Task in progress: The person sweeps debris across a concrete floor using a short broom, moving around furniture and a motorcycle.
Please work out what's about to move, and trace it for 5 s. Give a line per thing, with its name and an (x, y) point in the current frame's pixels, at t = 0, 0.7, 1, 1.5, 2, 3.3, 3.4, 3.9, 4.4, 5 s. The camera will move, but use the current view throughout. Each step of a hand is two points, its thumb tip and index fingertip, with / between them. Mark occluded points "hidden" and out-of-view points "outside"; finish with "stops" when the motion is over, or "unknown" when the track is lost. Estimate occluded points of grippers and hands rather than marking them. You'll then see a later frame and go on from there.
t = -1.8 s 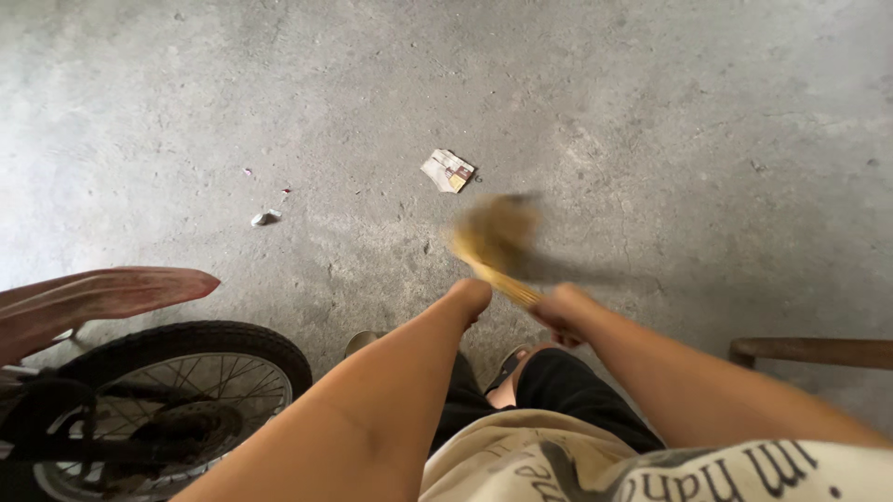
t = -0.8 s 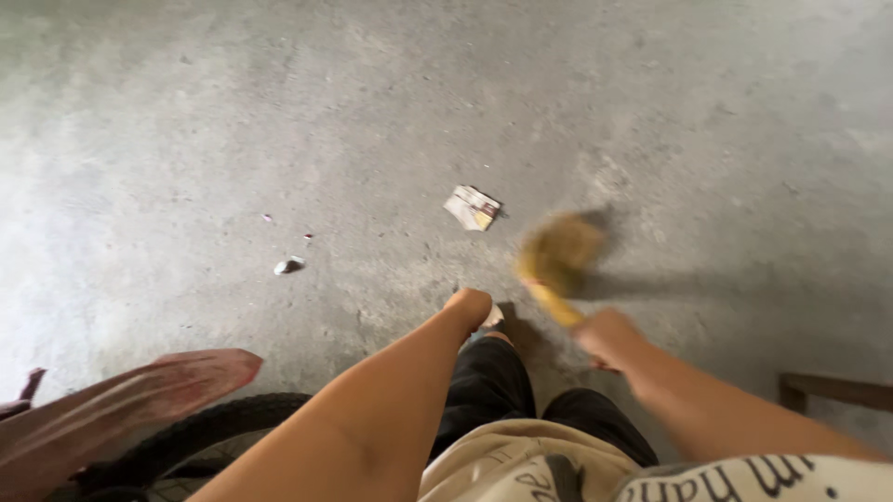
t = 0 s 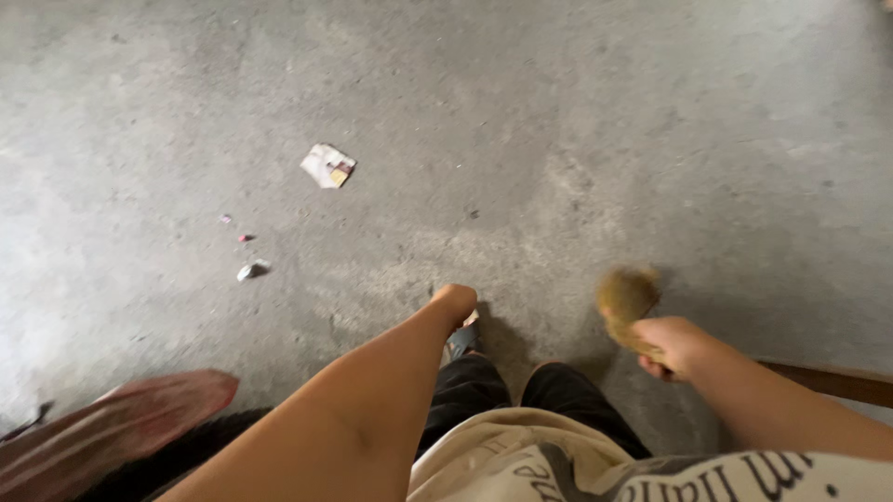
short yellow straw broom: (628, 318) (575, 244) (692, 320) (467, 230) (795, 324) (811, 212) (738, 174) (771, 104) (738, 118) outside
left hand: (463, 308)/(466, 316) (484, 293)/(484, 302) (469, 282)/(470, 291) (492, 284)/(494, 292) (583, 284)/(585, 293) (614, 225)/(616, 220) (621, 217)/(618, 219) (661, 187)/(654, 194) (626, 173)/(623, 184) (749, 133)/(748, 147)
right hand: (628, 324)/(634, 342) (626, 322)/(633, 337) (703, 327)/(687, 325) (544, 281)/(547, 285) (777, 315)/(768, 328) (796, 224)/(778, 238) (727, 208)/(720, 221) (820, 163)/(820, 178) (736, 159)/(749, 174) outside

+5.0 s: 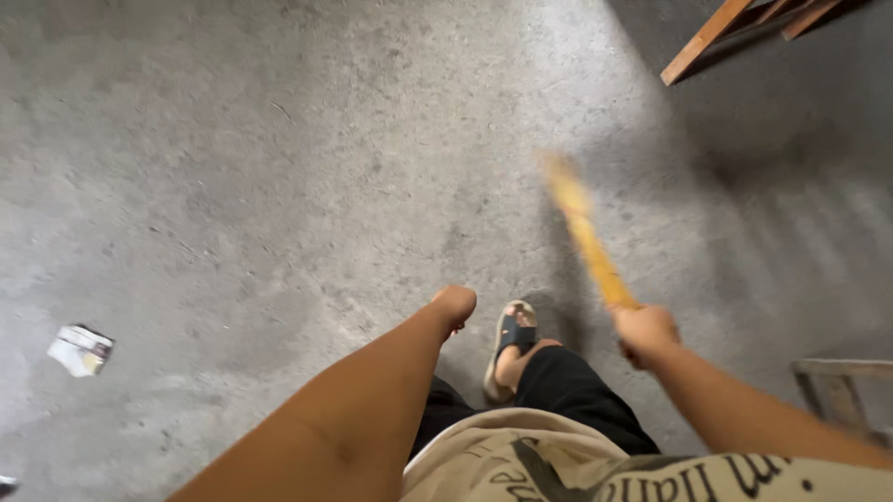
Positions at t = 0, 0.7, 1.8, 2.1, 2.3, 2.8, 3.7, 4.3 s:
short yellow straw broom: (592, 251) (397, 237) (144, 306) (314, 222) (368, 223) (105, 279) (162, 256) (440, 138)
left hand: (463, 303)/(467, 317) (463, 271)/(470, 282) (268, 356)/(276, 362) (294, 338)/(291, 341) (267, 329)/(274, 336) (260, 335)/(267, 341) (288, 322)/(290, 324) (321, 225)/(331, 230)
right hand: (612, 308)/(620, 311) (491, 231)/(514, 244) (216, 285)/(240, 298) (346, 237)/(355, 243) (371, 234)/(372, 245) (181, 253)/(206, 266) (234, 237)/(255, 240) (432, 131)/(439, 135)

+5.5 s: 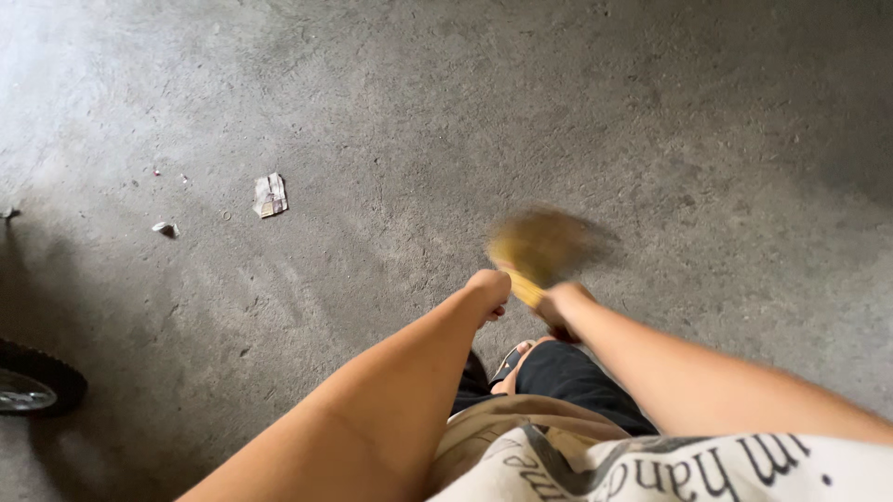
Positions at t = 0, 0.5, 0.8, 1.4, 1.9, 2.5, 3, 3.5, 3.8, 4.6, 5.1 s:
short yellow straw broom: (519, 272) (667, 259) (722, 312) (548, 136) (639, 219) (688, 99) outside (646, 111) (874, 148) outside outside
left hand: (508, 296)/(509, 305) (530, 284)/(529, 286) (518, 254)/(518, 259) (510, 221)/(510, 228) (518, 208)/(518, 221) (752, 173)/(734, 208) (691, 185)/(702, 208) (709, 157)/(718, 175) (736, 139)/(739, 157) (662, 96)/(662, 107) (749, 132)/(741, 139)
right hand: (546, 298)/(559, 313) (684, 325)/(683, 348) (691, 316)/(697, 333) (599, 192)/(595, 209) (652, 239)/(650, 252) (773, 160)/(758, 186) (858, 228)/(849, 241) (739, 136)/(741, 160) outside (716, 38)/(732, 61) outside

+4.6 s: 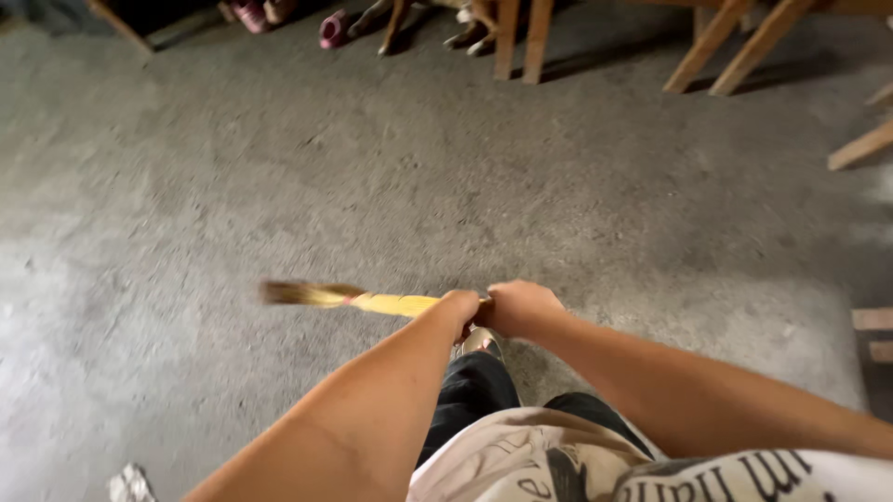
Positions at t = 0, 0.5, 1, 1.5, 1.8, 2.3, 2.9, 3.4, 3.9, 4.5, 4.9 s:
short yellow straw broom: (388, 303) (683, 363) (687, 485) (426, 278) (651, 278) (468, 251) (740, 136) (500, 165) (671, 75) (448, 100) (575, 54)
left hand: (475, 300)/(480, 311) (558, 337)/(555, 347) (560, 380)/(555, 393) (508, 316)/(514, 323) (518, 283)/(516, 292) (476, 275)/(482, 290) (590, 154)/(605, 174) (543, 163)/(561, 171) (539, 134)/(556, 145) (482, 148)/(489, 149) (485, 109)/(490, 109)
right hand: (476, 320)/(503, 327) (715, 440)/(722, 485) (712, 493)/(702, 496) (532, 311)/(554, 329) (678, 324)/(685, 345) (512, 277)/(539, 292) (745, 144)/(753, 169) (565, 144)/(587, 151) (687, 86)/(690, 96) (509, 77)/(527, 81) (598, 58)/(618, 58)

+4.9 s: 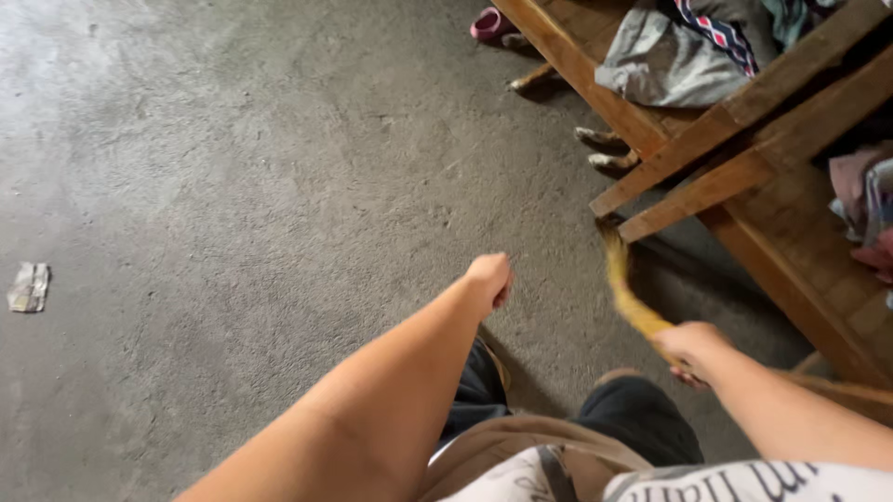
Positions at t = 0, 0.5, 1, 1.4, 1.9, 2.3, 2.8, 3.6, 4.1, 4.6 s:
short yellow straw broom: (632, 305) (515, 285) (782, 387) (713, 303) (697, 231) (658, 294) (495, 240) (387, 216) (485, 260) (454, 229)
left hand: (505, 272)/(506, 281) (564, 328)/(566, 339) (650, 346)/(656, 362) (625, 318)/(626, 327) (599, 296)/(596, 305) (590, 326)/(588, 331) (533, 300)/(537, 307) (410, 282)/(416, 283) (494, 244)/(502, 238) (541, 306)/(548, 296)
right hand: (647, 333)/(663, 355) (627, 337)/(623, 320) (757, 363)/(769, 367) (710, 378)/(711, 377) (670, 257)/(675, 256) (650, 364)/(662, 354) (546, 272)/(554, 276) (407, 184)/(417, 180) (518, 197)/(528, 183) (422, 184)/(439, 185)

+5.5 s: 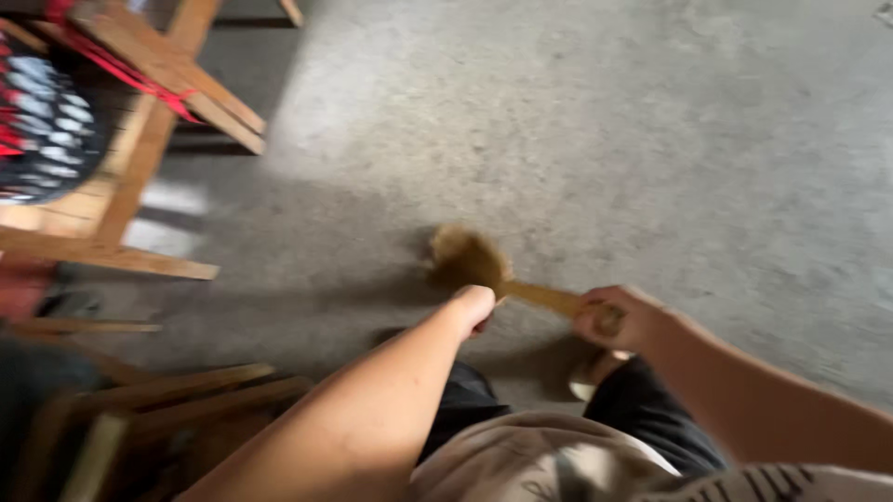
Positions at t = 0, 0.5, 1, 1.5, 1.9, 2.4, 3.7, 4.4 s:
short yellow straw broom: (513, 289) (740, 180) (671, 239) (700, 147) (638, 235) (697, 119) (441, 152) (655, 67)
left hand: (487, 300)/(492, 309) (624, 279)/(630, 289) (623, 232)/(629, 243) (604, 253)/(604, 265) (616, 216)/(620, 227) (580, 219)/(587, 228) (506, 178)/(515, 184) (501, 141)/(511, 151)
right hand: (588, 299)/(585, 300) (760, 238)/(786, 244) (758, 255)/(754, 264) (755, 196)/(758, 204) (719, 254)/(707, 240) (709, 148)/(721, 161) (534, 143)/(546, 150) (682, 44)/(721, 52)

